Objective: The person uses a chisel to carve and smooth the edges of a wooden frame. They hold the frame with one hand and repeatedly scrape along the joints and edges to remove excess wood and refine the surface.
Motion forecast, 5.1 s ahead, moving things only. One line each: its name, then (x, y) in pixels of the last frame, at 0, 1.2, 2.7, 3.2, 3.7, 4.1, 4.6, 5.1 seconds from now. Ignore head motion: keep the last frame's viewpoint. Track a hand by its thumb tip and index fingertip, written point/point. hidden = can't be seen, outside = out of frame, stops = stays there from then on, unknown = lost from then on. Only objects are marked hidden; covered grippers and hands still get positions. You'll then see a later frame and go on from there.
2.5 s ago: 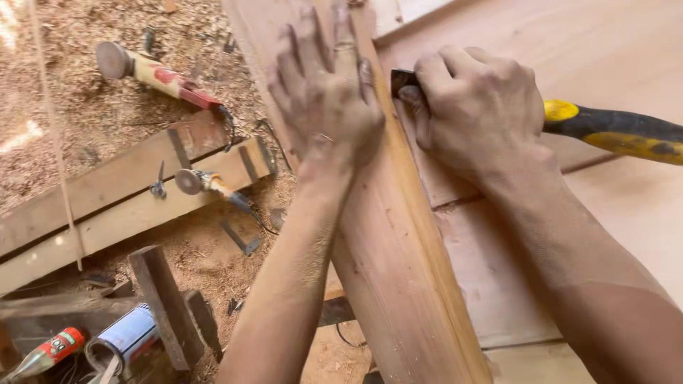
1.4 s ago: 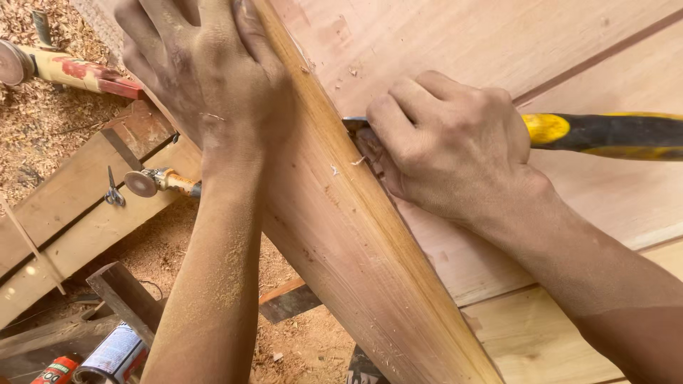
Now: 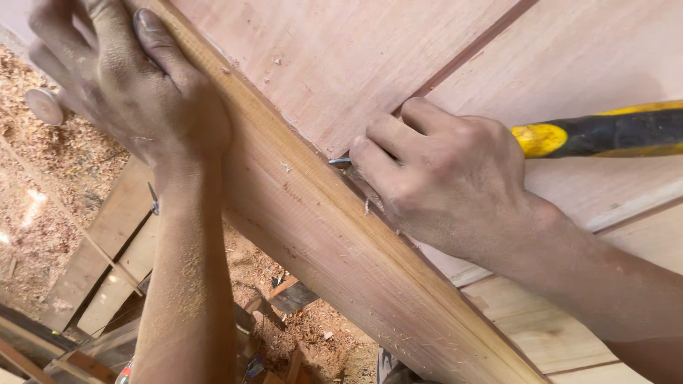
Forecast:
yellow and black handled scraper chisel: (539, 141) (589, 216) (588, 243) (623, 262) (541, 366) outside outside outside
right hand: (384, 160)/(380, 153) (434, 244)/(432, 235) (405, 239)/(430, 241) (460, 252)/(460, 258) outside/(556, 350) outside/(529, 375) outside/(516, 371) (558, 353)/(565, 333)

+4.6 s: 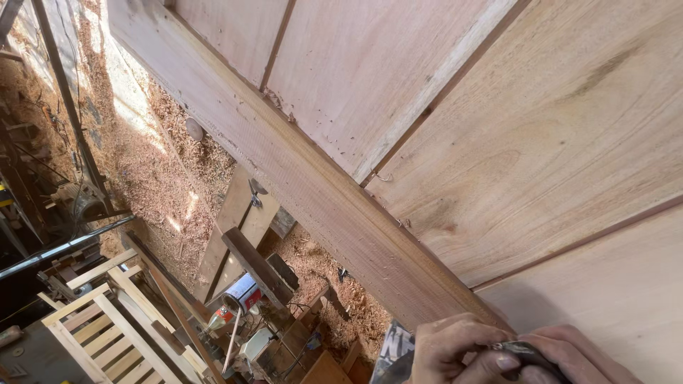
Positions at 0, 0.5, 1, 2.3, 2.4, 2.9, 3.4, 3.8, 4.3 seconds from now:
yellow and black handled scraper chisel: (530, 358) (669, 300) (518, 185) (604, 238) (630, 268) (575, 222) (532, 209) (660, 327) (549, 239)
left hand: (508, 352)/(504, 336) (302, 203)/(324, 200) (330, 168)/(310, 140) (325, 160)/(313, 139) (322, 159)/(310, 135) (318, 165)/(301, 143) (320, 165)/(302, 142) (312, 166)/(299, 141) (309, 168)/(295, 141)
right hand: (530, 360)/(519, 338) (509, 282)/(518, 262) (403, 193)/(404, 177) (480, 242)/(474, 243) (505, 266)/(489, 259) (449, 209)/(435, 186) (423, 201)/(429, 202) (529, 306)/(501, 286) (441, 233)/(440, 231)

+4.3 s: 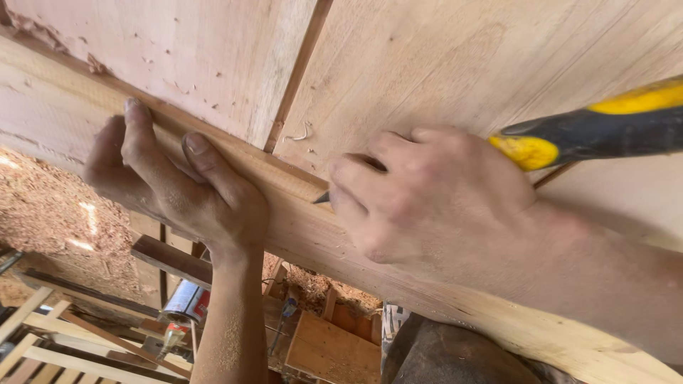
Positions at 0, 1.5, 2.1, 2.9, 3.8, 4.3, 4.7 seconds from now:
yellow and black handled scraper chisel: (525, 150) (606, 194) outside (626, 284) outside (665, 199) (670, 165)
left hand: (177, 144)/(135, 106) (180, 136)/(134, 96) (177, 141)/(136, 94) (483, 249)/(482, 237) (307, 248)/(296, 232) (359, 183)/(318, 151) (358, 184)/(316, 150)
right hand: (394, 179)/(391, 176) (462, 212)/(422, 199) (538, 263)/(489, 236) (630, 294)/(629, 256) (549, 257)/(546, 235) (494, 231)/(478, 218) (495, 221)/(488, 218)

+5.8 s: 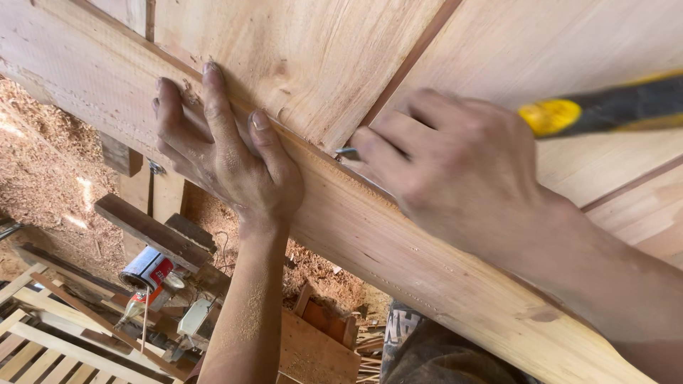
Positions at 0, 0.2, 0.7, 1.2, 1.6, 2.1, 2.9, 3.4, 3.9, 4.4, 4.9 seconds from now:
yellow and black handled scraper chisel: (549, 117) (525, 123) (550, 148) (646, 223) outside (595, 182) (671, 239) (609, 376) outside outside outside
left hand: (248, 108)/(209, 67) (250, 113)/(208, 69) (245, 106)/(202, 61) (234, 100)/(196, 57) (232, 113)/(188, 57) (230, 97)/(185, 49) (283, 118)/(269, 84) outside/(561, 337) (446, 310)/(457, 312) (369, 190)/(334, 176) (393, 192)/(358, 176)
right hand: (383, 144)/(372, 136) (368, 154)/(358, 139) (392, 164)/(379, 156) (507, 256)/(464, 216) (528, 271)/(493, 235) (458, 201)/(460, 204) (523, 252)/(496, 235) outside/(601, 356) (660, 370)/(641, 337) (525, 279)/(540, 240) (529, 273)/(535, 247)

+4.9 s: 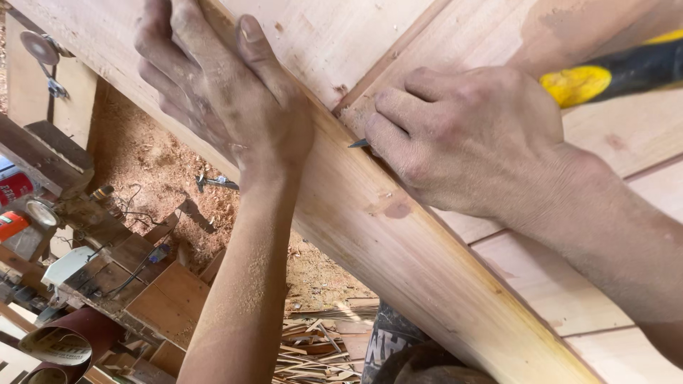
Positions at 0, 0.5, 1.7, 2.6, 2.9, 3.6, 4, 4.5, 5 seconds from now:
yellow and black handled scraper chisel: (574, 85) (613, 153) (607, 147) (575, 155) (638, 217) (610, 193) outside (617, 202) (673, 308)
left hand: (239, 27)/outside (239, 26)/outside (240, 24)/outside (241, 18)/outside (250, 29)/outside (238, 19)/outside (237, 25)/outside (228, 36)/outside (207, 42)/(192, 24)
right hand: (393, 163)/(398, 123) (410, 200)/(447, 183) (397, 210)/(437, 165) (394, 214)/(418, 153) (470, 213)/(478, 207) (436, 197)/(452, 177) (502, 240)/(504, 223) (463, 207)/(466, 209) (529, 307)/(512, 286)

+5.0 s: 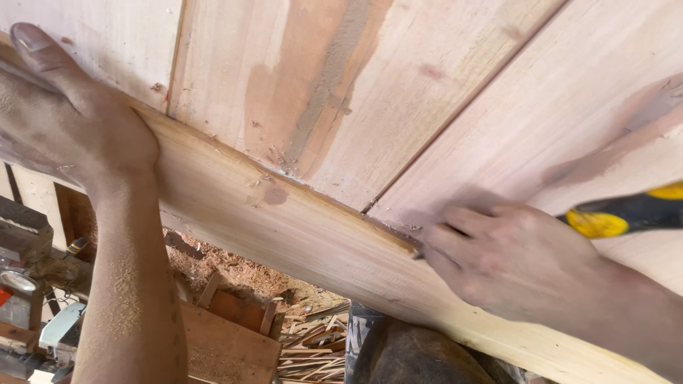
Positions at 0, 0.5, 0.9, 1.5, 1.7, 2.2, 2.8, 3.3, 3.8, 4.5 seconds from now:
yellow and black handled scraper chisel: (596, 223) (526, 298) (446, 342) (584, 170) (555, 160) (528, 157) (545, 157) (598, 191) (541, 169) (590, 189)
left hand: (50, 75)/(50, 61) (489, 335)/(466, 253) (381, 310)/(388, 317) (273, 164)/(245, 155) (259, 157)/(219, 145) (264, 153)/(221, 145) (269, 145)/(221, 139) (266, 150)/(218, 141) (266, 153)/(216, 147) (241, 142)/(209, 141)
right hand: (467, 257)/(450, 240) (509, 296)/(500, 264) (443, 348)/(431, 317) (431, 206)/(437, 186) (412, 199)/(425, 188) (410, 201)/(402, 192) (412, 203)/(421, 200) (477, 233)/(480, 224) (410, 203)/(412, 198) (465, 227)/(475, 225)

